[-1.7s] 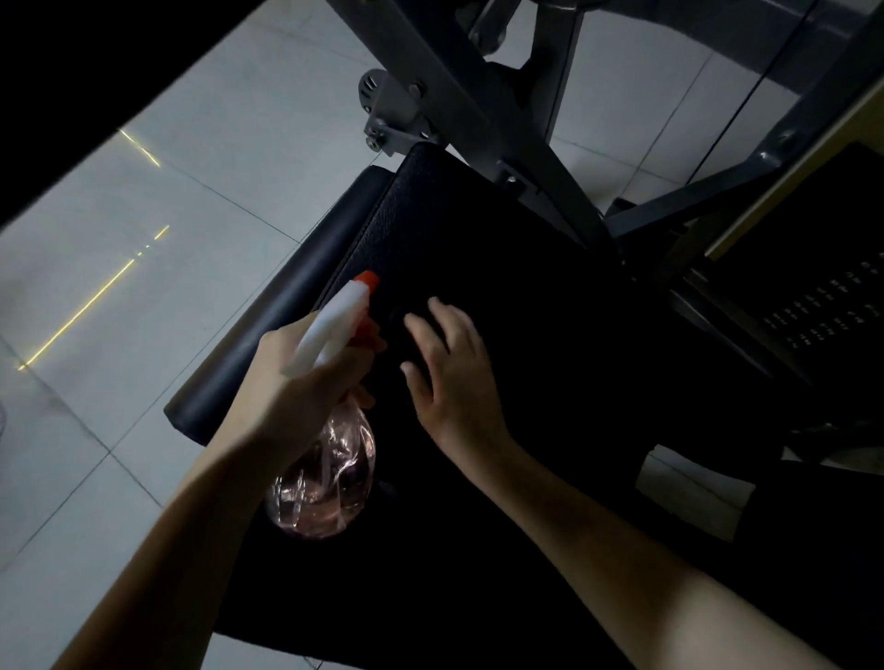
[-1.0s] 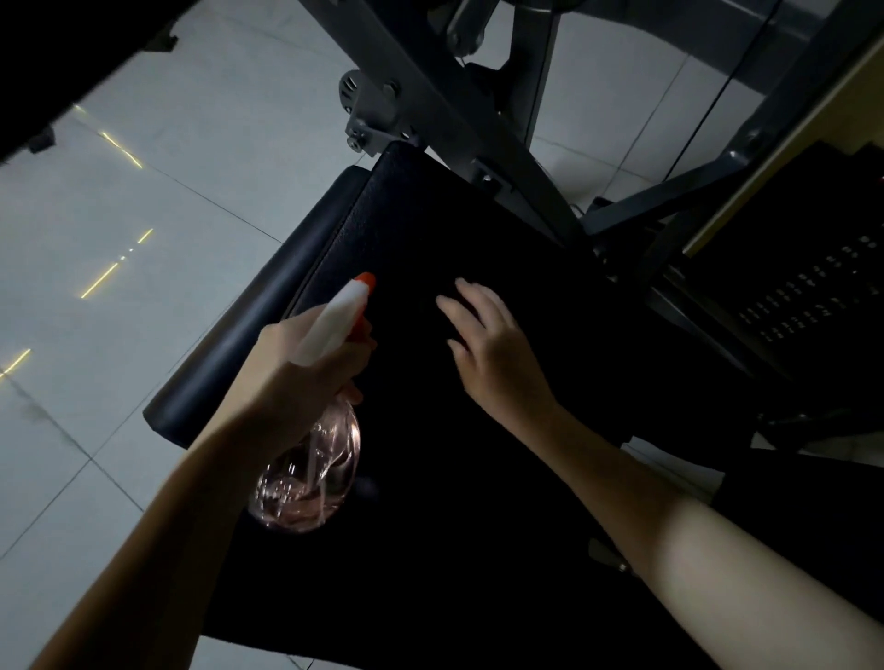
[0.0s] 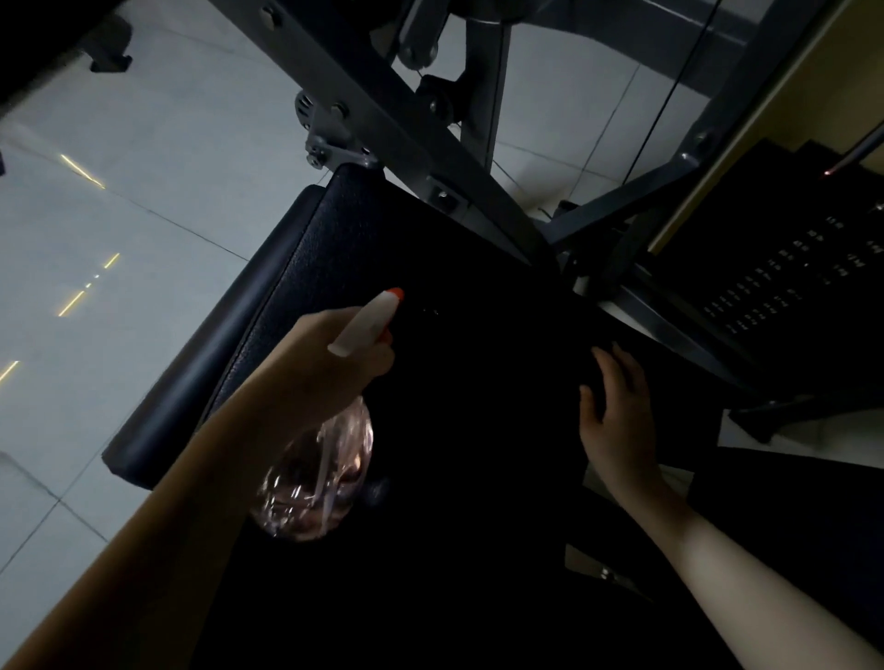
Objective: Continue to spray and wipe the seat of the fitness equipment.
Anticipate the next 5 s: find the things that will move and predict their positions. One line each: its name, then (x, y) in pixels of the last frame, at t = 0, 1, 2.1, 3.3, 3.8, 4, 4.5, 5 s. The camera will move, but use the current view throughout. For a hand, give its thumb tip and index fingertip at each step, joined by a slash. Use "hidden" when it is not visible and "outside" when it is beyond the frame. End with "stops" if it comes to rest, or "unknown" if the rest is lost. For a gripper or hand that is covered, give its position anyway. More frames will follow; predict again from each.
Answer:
pink spray bottle with white and red nozzle: (330, 439) (364, 457) (351, 462) (417, 497) (395, 558) (392, 582) (391, 573) (392, 569)
black cleaning cloth: (594, 380) (600, 354) (556, 351) (607, 376) (605, 375) (605, 376) (614, 329) (569, 334)
left hand: (394, 322)/(390, 353) (436, 393)/(439, 398) (418, 388)/(417, 371) (475, 418)/(467, 426) (462, 472)/(457, 471) (479, 486)/(475, 495) (443, 475)/(448, 489) (440, 472)/(448, 481)
right hand: (581, 386)/(590, 347) (590, 350)/(602, 316) (546, 355)/(543, 318) (597, 383)/(601, 341) (595, 385)/(601, 342) (594, 386)/(600, 343) (609, 338)/(624, 306) (564, 337)/(570, 301)

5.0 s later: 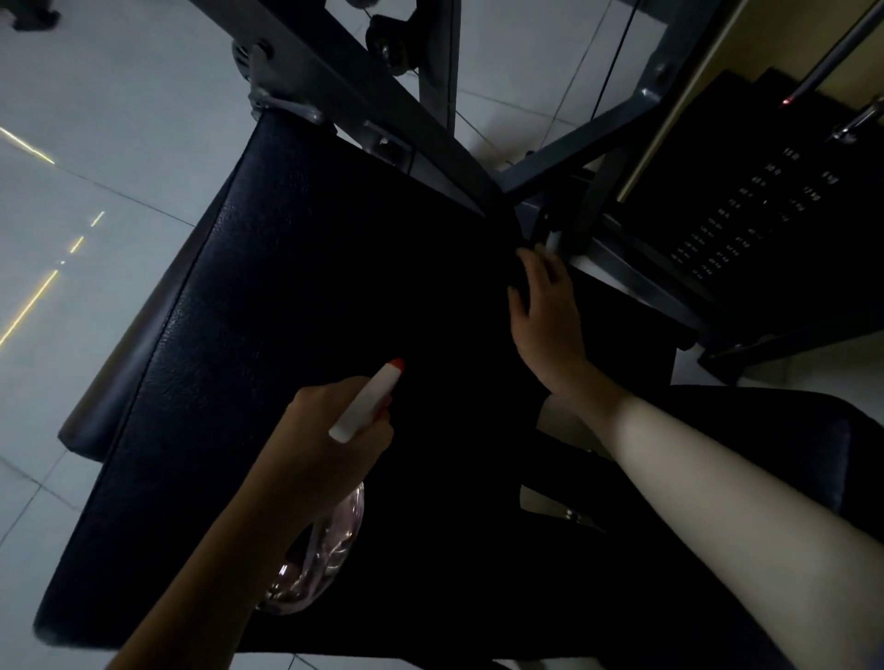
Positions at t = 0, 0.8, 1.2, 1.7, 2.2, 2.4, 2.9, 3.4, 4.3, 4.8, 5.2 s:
pink spray bottle with white and red nozzle: (331, 517) (326, 518) (329, 518) (336, 531) (366, 537) (410, 495) (450, 452) (445, 437) (446, 432) (439, 434) (441, 445)
black cleaning cloth: (519, 282) (433, 414) (502, 375) (519, 416) (539, 428) (594, 425) (637, 413) (642, 323) (562, 315) (646, 318) (628, 393)
left hand: (382, 423)/(387, 430) (374, 422)/(379, 425) (377, 424)/(384, 423) (393, 428)/(395, 426) (449, 451)/(445, 450) (489, 409)/(501, 410) (517, 372)/(515, 378) (496, 352)/(508, 361) (503, 348)/(496, 358) (496, 352)/(494, 355) (505, 366)/(504, 356)
right hand: (514, 285)/(520, 248) (440, 422)/(424, 383) (493, 379)/(493, 341) (509, 419)/(512, 378) (529, 423)/(541, 387) (587, 423)/(605, 393) (628, 400)/(652, 378) (630, 334)/(659, 320) (563, 323)/(582, 289) (640, 331)/(666, 314) (625, 349)/(622, 322)

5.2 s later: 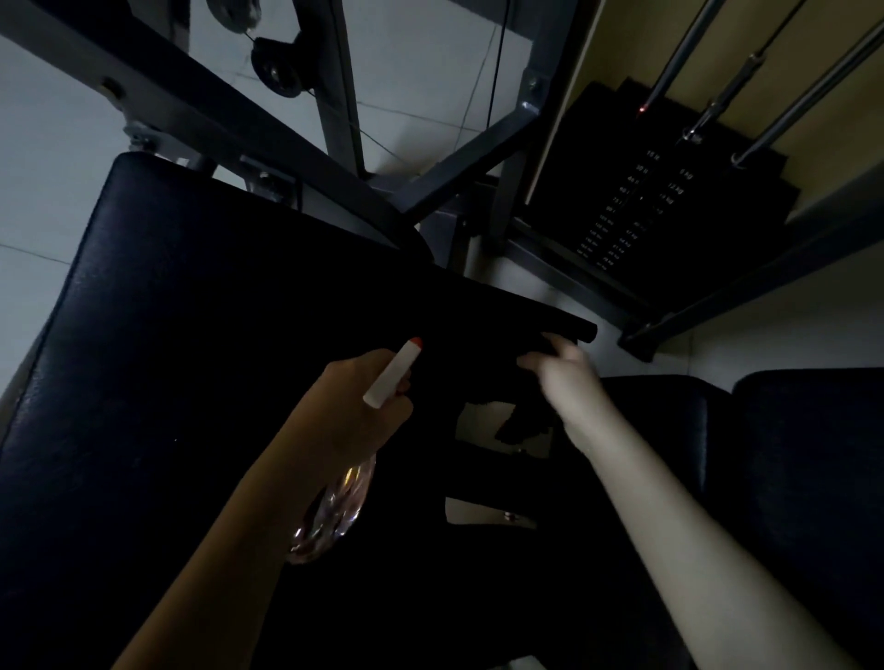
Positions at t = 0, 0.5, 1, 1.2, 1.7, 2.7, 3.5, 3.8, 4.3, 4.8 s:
pink spray bottle with white and red nozzle: (345, 483) (415, 533) (477, 622) (453, 656) outside (417, 614) (410, 585) (408, 583) (407, 586) (409, 595)
black cleaning cloth: (530, 397) (693, 377) (774, 436) (759, 450) (704, 485) (671, 440) (578, 399) (589, 447) (645, 442) (545, 444)
left hand: (403, 392)/(403, 382) (509, 459)/(518, 426) (561, 548)/(554, 566) (545, 586)/(545, 611) (522, 645)/(529, 624) (500, 519)/(519, 455) (476, 490)/(472, 487) (470, 485)/(461, 496) (471, 485)/(471, 502) (476, 493)/(475, 495)
right hand: (521, 356)/(518, 329) (693, 390)/(699, 331) (790, 475)/(791, 394) (780, 483)/(773, 406) (732, 521)/(717, 452) (688, 472)/(680, 414) (581, 427)/(573, 418) (586, 479)/(580, 465) (649, 476)/(637, 444) (544, 453)/(552, 442)

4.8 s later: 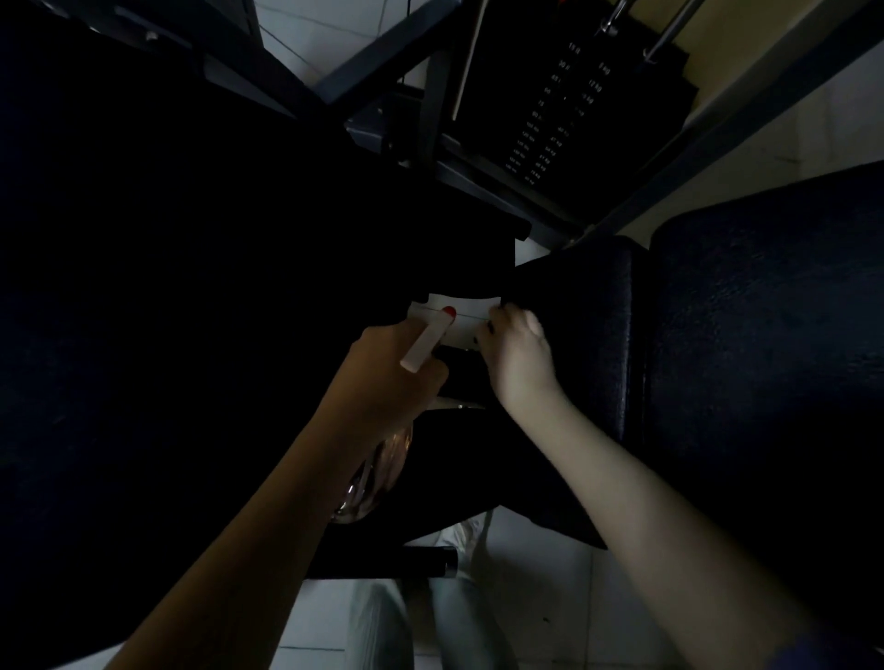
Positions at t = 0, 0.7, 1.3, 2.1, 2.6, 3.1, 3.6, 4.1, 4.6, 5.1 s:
pink spray bottle with white and red nozzle: (383, 450) (380, 454) (374, 462) (386, 478) (384, 493) (395, 502) (396, 504) (401, 535) (483, 573) (592, 561)
black cleaning cloth: (493, 326) (551, 381) (540, 417) (518, 482) (554, 511) (582, 340) (647, 347) (606, 329) (635, 462) (763, 444)
left hand: (436, 353)/(435, 356) (430, 356)/(427, 369) (423, 364)/(424, 374) (443, 380)/(452, 324) (445, 410)/(452, 360) (461, 413)/(449, 384) (463, 424)/(457, 395) (467, 433)/(483, 389) (567, 459)/(551, 405) (699, 437)/(687, 431)
right hand: (492, 333)/(499, 325) (554, 414)/(537, 393) (544, 453)/(523, 448) (518, 514)/(515, 512) (580, 533)/(554, 513) (562, 382)/(573, 347) (651, 380)/(632, 341) (586, 360)/(579, 327) (627, 523)/(624, 516) (736, 503)/(741, 457)

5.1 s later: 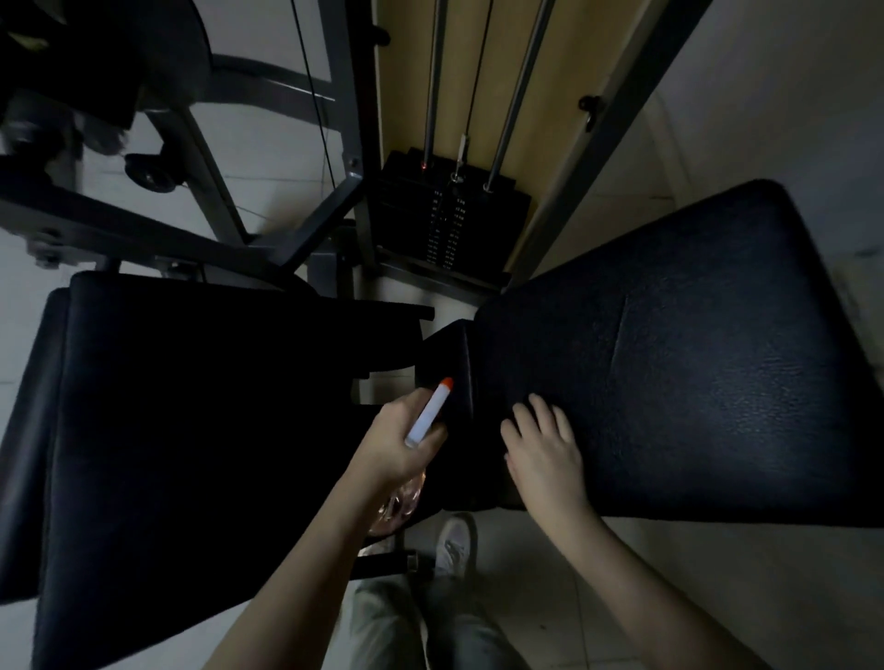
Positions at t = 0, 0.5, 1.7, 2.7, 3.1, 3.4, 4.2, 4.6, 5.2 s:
pink spray bottle with white and red nozzle: (402, 489) (392, 459) (490, 380) (503, 434) (507, 505) (460, 500) (466, 470) stops
black cleaning cloth: (528, 426) (559, 418) (642, 386) (737, 284) (745, 296) (732, 304) (718, 408) (672, 429) (619, 456)
left hand: (446, 426)/(441, 425) (442, 375)/(452, 365) (581, 302)/(587, 311) (598, 367)/(601, 383) (605, 459)/(609, 489) (550, 436)/(568, 433) (545, 410)/(556, 408) (555, 411)/(554, 418) (542, 407)/(545, 415)
right hand: (522, 462)/(515, 435) (552, 458)/(541, 424) (627, 416)/(620, 379) (726, 270)/(714, 245) (721, 270)/(710, 245) (713, 299)/(705, 274) (727, 424)/(704, 403) (670, 447)/(655, 420) (618, 487)/(602, 443)

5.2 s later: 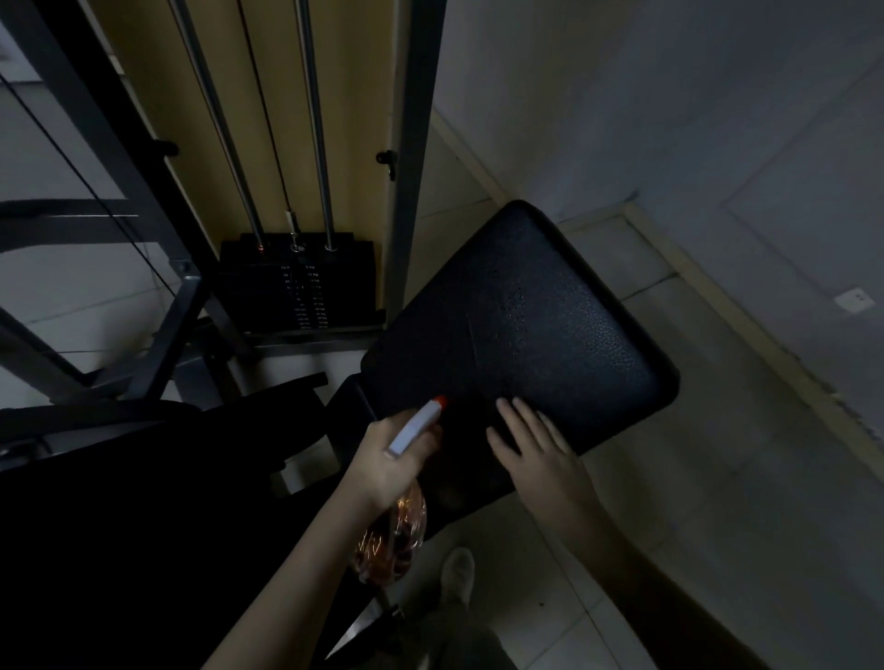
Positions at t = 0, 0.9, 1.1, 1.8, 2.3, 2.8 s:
pink spray bottle with white and red nozzle: (395, 514) (397, 472) (396, 462) (397, 437) (375, 457) (366, 501)
black cleaning cloth: (512, 435) (506, 301) (506, 341) (479, 252) (482, 240) (481, 263)
left hand: (435, 429)/(440, 434) (427, 386)/(424, 401) (422, 380)/(415, 397) (420, 359)/(412, 375) (401, 378)/(399, 395) (406, 422)/(425, 402)
right hand: (522, 459)/(497, 431) (515, 333)/(500, 294) (515, 379)/(494, 338) (481, 299)/(469, 255) (496, 269)/(481, 236) (493, 297)/(475, 265)

